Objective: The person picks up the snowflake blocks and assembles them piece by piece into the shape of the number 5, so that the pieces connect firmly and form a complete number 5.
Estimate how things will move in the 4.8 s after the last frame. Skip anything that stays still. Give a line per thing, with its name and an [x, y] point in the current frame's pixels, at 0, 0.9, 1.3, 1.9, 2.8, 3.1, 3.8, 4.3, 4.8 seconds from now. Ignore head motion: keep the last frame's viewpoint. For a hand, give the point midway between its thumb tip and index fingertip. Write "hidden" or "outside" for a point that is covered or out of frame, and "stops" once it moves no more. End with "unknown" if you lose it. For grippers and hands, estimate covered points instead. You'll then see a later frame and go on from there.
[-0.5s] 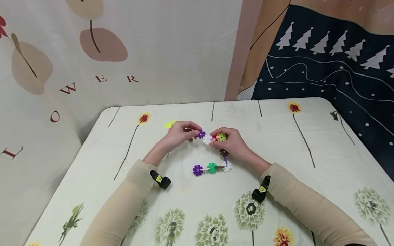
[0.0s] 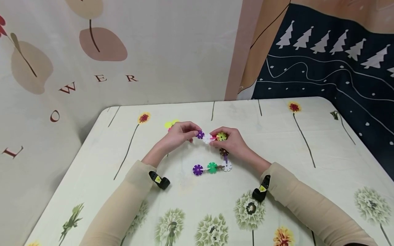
purple snowflake block: [200, 135] [202, 135] [202, 137] [203, 142] stops
left hand: [194, 132] [195, 134] [194, 135] [196, 141] stops
right hand: [205, 139] [204, 140] [203, 142] [205, 146] stops

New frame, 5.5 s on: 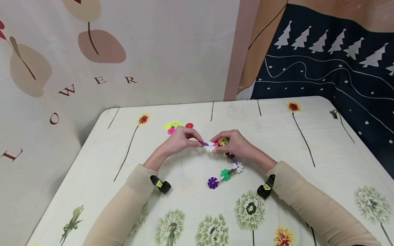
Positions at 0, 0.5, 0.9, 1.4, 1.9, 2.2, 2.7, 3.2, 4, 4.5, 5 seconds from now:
multicolored snowflake block chain: [229, 155] [229, 156] [229, 156] [230, 157] [233, 161] stops
pink snowflake block: [171, 131] [171, 131] [171, 131] [171, 131] [172, 130] [173, 130] [174, 130] [173, 130] [170, 137] [183, 144] [198, 141]
left hand: [197, 144] [196, 144] [197, 143] [198, 143] [191, 140] [173, 131] [169, 129] [167, 131] [167, 138] [180, 141] [193, 140]

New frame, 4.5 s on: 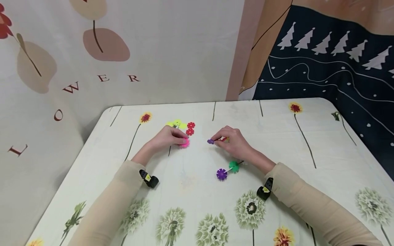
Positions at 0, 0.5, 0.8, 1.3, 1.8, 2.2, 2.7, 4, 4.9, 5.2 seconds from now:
multicolored snowflake block chain: [236, 162] [236, 162] [236, 162] [237, 162] [238, 163] [238, 164] [238, 163] [242, 165] [245, 146] [246, 146]
purple snowflake block: [211, 141] [211, 142] [211, 141] [211, 142] [210, 143] [211, 144] [211, 143] [217, 144] stops
pink snowflake block: [185, 143] [200, 140] [203, 141] [204, 141] [204, 143] [205, 144] [205, 143] [210, 145] stops
left hand: [182, 140] [195, 139] [197, 139] [198, 139] [199, 139] [200, 141] [198, 140] [194, 136] [182, 131] [178, 132]
right hand: [208, 142] [208, 142] [207, 142] [206, 141] [206, 143] [205, 144] [206, 144] [204, 147] stops

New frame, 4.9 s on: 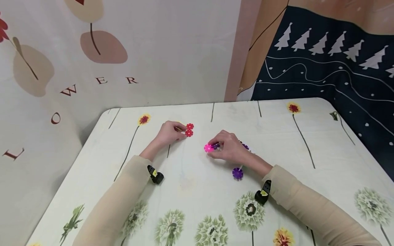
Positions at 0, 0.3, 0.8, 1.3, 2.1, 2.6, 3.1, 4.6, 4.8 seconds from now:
multicolored snowflake block chain: [244, 147] [244, 147] [245, 147] [244, 146] [244, 146] [243, 146] [241, 145] [239, 140] [239, 139]
translucent white snowflake block: hidden hidden [178, 137] [185, 143] [199, 146] [201, 150] [201, 152] [203, 150] [204, 149]
left hand: [181, 133] [176, 134] [174, 138] [179, 140] [193, 144] [193, 148] [193, 151] [195, 150] [196, 149]

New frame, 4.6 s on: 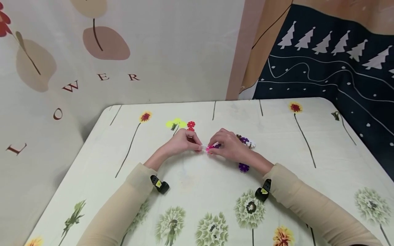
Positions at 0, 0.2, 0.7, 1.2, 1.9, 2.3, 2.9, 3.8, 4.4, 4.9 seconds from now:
pink snowflake block: [210, 149] [211, 150] [213, 152] [214, 153] [214, 152] [214, 151] [214, 152] [215, 150] [215, 151] [218, 147]
red snowflake block: [191, 129] [191, 129] [191, 129] [191, 130] [192, 144] [195, 149] [199, 151] [200, 148] stops
left hand: [196, 148] [197, 147] [185, 136] [185, 132] [186, 142] [190, 146] [194, 148] [196, 145] stops

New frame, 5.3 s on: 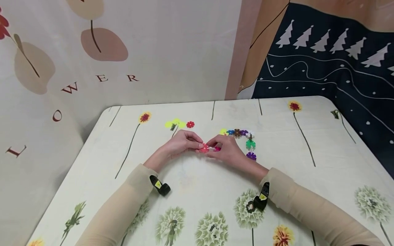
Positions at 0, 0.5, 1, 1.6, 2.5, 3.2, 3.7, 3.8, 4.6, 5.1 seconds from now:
red snowflake block: [204, 148] [206, 148] [207, 147] [208, 150] [209, 152] stops
neon yellow snowflake block: [169, 124] [169, 124] [169, 125] [170, 125] [168, 129] [181, 138] [194, 143] [197, 146] [202, 151] [203, 152]
left hand: [197, 145] [194, 143] [172, 126] [161, 121] [164, 129] [174, 136] [187, 141] [189, 144] [194, 151] [194, 152]

